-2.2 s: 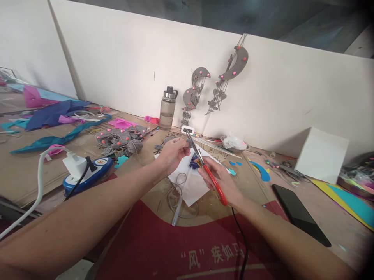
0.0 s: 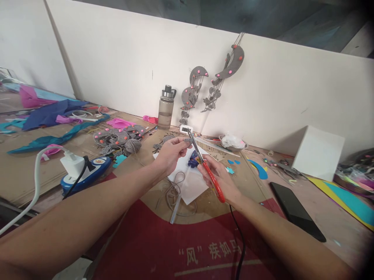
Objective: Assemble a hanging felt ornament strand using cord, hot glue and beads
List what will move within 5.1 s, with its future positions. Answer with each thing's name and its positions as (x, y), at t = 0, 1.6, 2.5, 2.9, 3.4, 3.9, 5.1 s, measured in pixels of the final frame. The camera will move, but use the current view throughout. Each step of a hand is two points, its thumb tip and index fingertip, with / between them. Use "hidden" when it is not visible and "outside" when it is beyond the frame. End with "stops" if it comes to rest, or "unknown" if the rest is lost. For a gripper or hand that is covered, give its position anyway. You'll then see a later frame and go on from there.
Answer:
red and yellow handled scissors: (205, 164) hidden (207, 163) (207, 163) (207, 165) (206, 165) (217, 153)
small gray felt piece: (188, 142) (187, 140) (185, 137) (187, 139) (186, 140) (186, 141) (202, 159)
left hand: (192, 143)/(188, 146) (190, 142)/(188, 146) (188, 138)/(183, 145) (190, 141)/(186, 147) (190, 142)/(186, 149) (191, 143)/(185, 149) (200, 162)/(206, 154)

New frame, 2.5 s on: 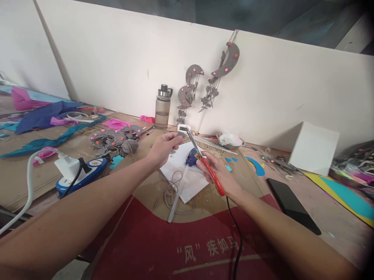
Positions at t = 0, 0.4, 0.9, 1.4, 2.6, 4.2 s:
red and yellow handled scissors: (205, 161) (204, 162) (204, 163) (203, 163) (214, 151) (222, 145)
small gray felt piece: (181, 136) (183, 138) (183, 139) (183, 140) (199, 157) (185, 147)
left hand: (185, 137)/(180, 144) (187, 140)/(183, 146) (187, 141)/(183, 148) (187, 141)/(182, 148) (197, 161)/(203, 152) (190, 152)/(188, 147)
right hand: (197, 163)/(198, 163) (195, 164)/(197, 164) (195, 166)/(196, 166) (195, 167)/(196, 167) (204, 156)/(211, 153) (213, 151)/(219, 143)

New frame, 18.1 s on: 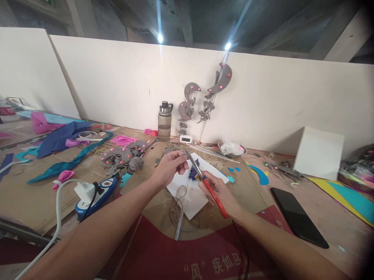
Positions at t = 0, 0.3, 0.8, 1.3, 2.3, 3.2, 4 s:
red and yellow handled scissors: hidden (206, 181) (205, 182) (206, 180) (212, 172) (214, 170) hidden
small gray felt piece: (186, 156) (186, 156) (185, 157) (183, 155) (189, 155) (202, 174) (200, 165)
left hand: (189, 156)/(185, 162) (189, 157)/(185, 162) (189, 157)/(183, 161) (187, 155)/(182, 157) (189, 158)/(190, 152) (204, 179)/(205, 170) (199, 168)/(199, 161)

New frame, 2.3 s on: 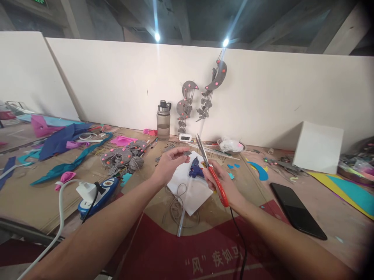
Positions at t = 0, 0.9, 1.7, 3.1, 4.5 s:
small gray felt piece: (188, 153) (201, 171) (198, 163) (187, 157) (191, 159)
left hand: (188, 156)/(189, 150) (203, 176)/(204, 167) (198, 166)/(197, 159) (193, 165)/(189, 157) (192, 158)/(188, 156)
right hand: (203, 169)/(203, 167) (201, 173)/(208, 159) unknown

